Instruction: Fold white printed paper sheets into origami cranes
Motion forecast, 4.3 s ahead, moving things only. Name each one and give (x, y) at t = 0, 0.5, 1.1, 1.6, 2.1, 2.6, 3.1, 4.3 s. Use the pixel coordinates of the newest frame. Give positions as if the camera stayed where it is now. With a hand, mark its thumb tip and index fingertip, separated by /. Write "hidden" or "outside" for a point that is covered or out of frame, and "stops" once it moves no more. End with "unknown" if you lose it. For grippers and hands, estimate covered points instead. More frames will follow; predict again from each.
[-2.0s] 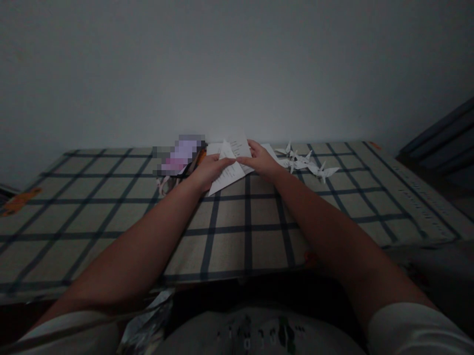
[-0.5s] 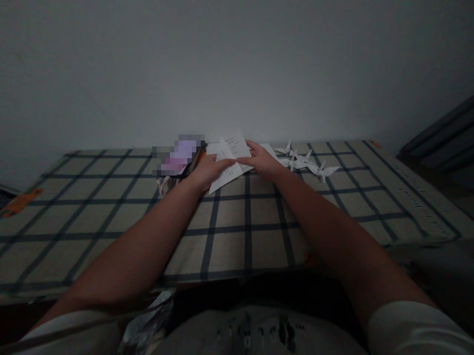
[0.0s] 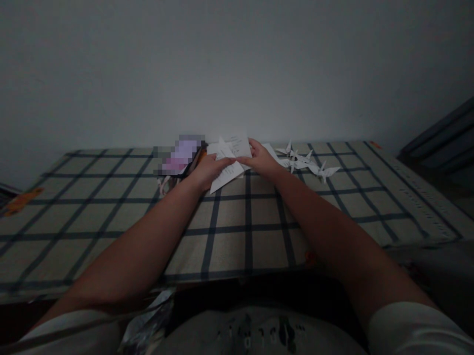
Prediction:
white paper strip: (239, 146) (236, 143) (235, 142) (238, 141) (238, 141) (233, 142) stops

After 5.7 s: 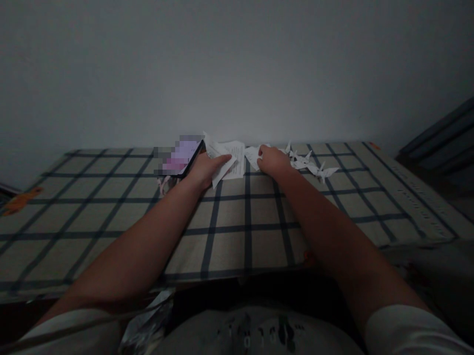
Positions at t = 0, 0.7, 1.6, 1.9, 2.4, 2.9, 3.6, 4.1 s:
white printed paper sheet: (218, 158) (230, 159) (225, 147) (223, 150) (230, 147) (230, 154) stops
white paper strip: (253, 157) (270, 154) (270, 154) (270, 154) (270, 154) hidden hidden hidden
left hand: (233, 158)/(229, 150) (227, 153)/(218, 142) (215, 142)/(220, 139) (216, 144)/(223, 141) (223, 143)/(232, 147) (233, 155)/(233, 151) (232, 152)/(231, 151) (231, 151)/(231, 153)
right hand: (262, 160)/(261, 156) (237, 151)/(238, 157) (248, 148)/(248, 147) (244, 166)/(228, 152) (233, 151)/(236, 162) (239, 146)/(244, 147) (240, 145)/(241, 156) (242, 145)/(245, 155)

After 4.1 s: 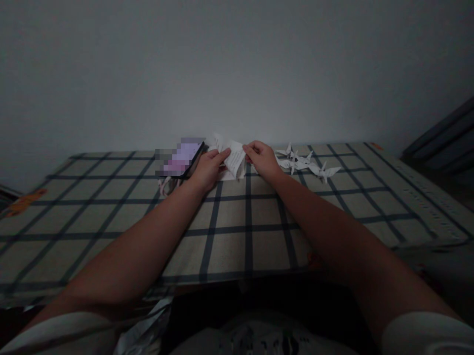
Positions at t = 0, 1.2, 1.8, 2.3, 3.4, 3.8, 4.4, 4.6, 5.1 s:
white printed paper sheet: (233, 156) (234, 158) (235, 159) (233, 160) (232, 159) (233, 156) (234, 154) (235, 149) (237, 146)
left hand: (231, 150)/(232, 153) (233, 152)/(231, 158) (231, 152)/(230, 156) (226, 149)/(224, 155) (207, 137)/(212, 143) (232, 153)/(231, 158) (233, 156)/(232, 160) (236, 157)/(235, 164) (236, 155)/(238, 162)

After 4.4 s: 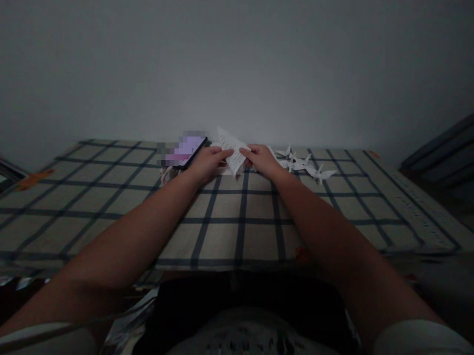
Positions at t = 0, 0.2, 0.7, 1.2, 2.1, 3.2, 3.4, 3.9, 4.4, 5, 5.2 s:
white printed paper sheet: (234, 150) (236, 145) (238, 142) (243, 137) (246, 134) (235, 151) stops
left hand: (234, 151)/(232, 156) (236, 152)/(235, 160) (236, 150)/(238, 158) (238, 153)/(242, 159) (241, 159)/(240, 165) (234, 149)/(232, 154) (233, 150)/(231, 153) (228, 151)/(231, 148) (234, 151)/(234, 153) (238, 156)/(231, 159) (236, 154)/(231, 157)
right hand: (240, 149)/(245, 159) (242, 145)/(247, 156) (245, 142)/(249, 153) (249, 138)/(252, 150) (253, 137)/(256, 147) (245, 142)/(250, 156) (246, 141)/(250, 155) (241, 152)/(239, 145) (241, 147)/(246, 153) (243, 143)/(246, 148) (240, 149)/(243, 152)

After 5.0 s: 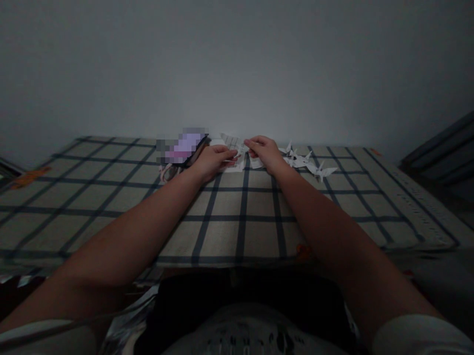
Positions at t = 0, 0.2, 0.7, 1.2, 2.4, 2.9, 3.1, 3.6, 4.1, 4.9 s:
left hand: (238, 152)/(232, 156) (237, 151)/(232, 154) (239, 153)/(231, 156) (234, 146)/(228, 151) (221, 139)/(220, 139) (216, 136)/(218, 139) (215, 136)/(216, 139) (234, 147)/(234, 147) (232, 151)/(228, 146) (235, 145)/(235, 146)
right hand: (244, 140)/(247, 145) (241, 145)/(244, 149) (242, 143)/(247, 150) (249, 137)/(251, 147) (246, 139)/(249, 149) (245, 140)/(248, 150) (245, 140)/(248, 150) (249, 135)/(249, 144) (245, 136)/(243, 148) (238, 147)/(247, 154)

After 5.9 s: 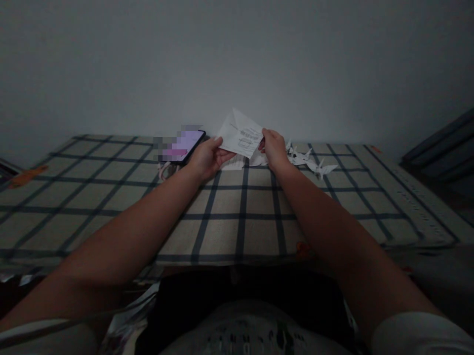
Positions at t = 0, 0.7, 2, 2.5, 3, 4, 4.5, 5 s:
white printed paper sheet: (241, 134) (238, 131) (237, 145) (240, 155) (239, 157) (239, 158) stops
left hand: (223, 138)/(229, 136) (220, 129)/(230, 133) (237, 150)/(235, 144) (241, 160)/(236, 163) unknown
right hand: (262, 127)/(260, 137) (244, 137)/(243, 142) (247, 135)/(248, 138) (242, 141)/(243, 142) (240, 140)/(241, 145) (241, 141)/(240, 143) (240, 140)/(241, 144) (238, 145)/(239, 148)

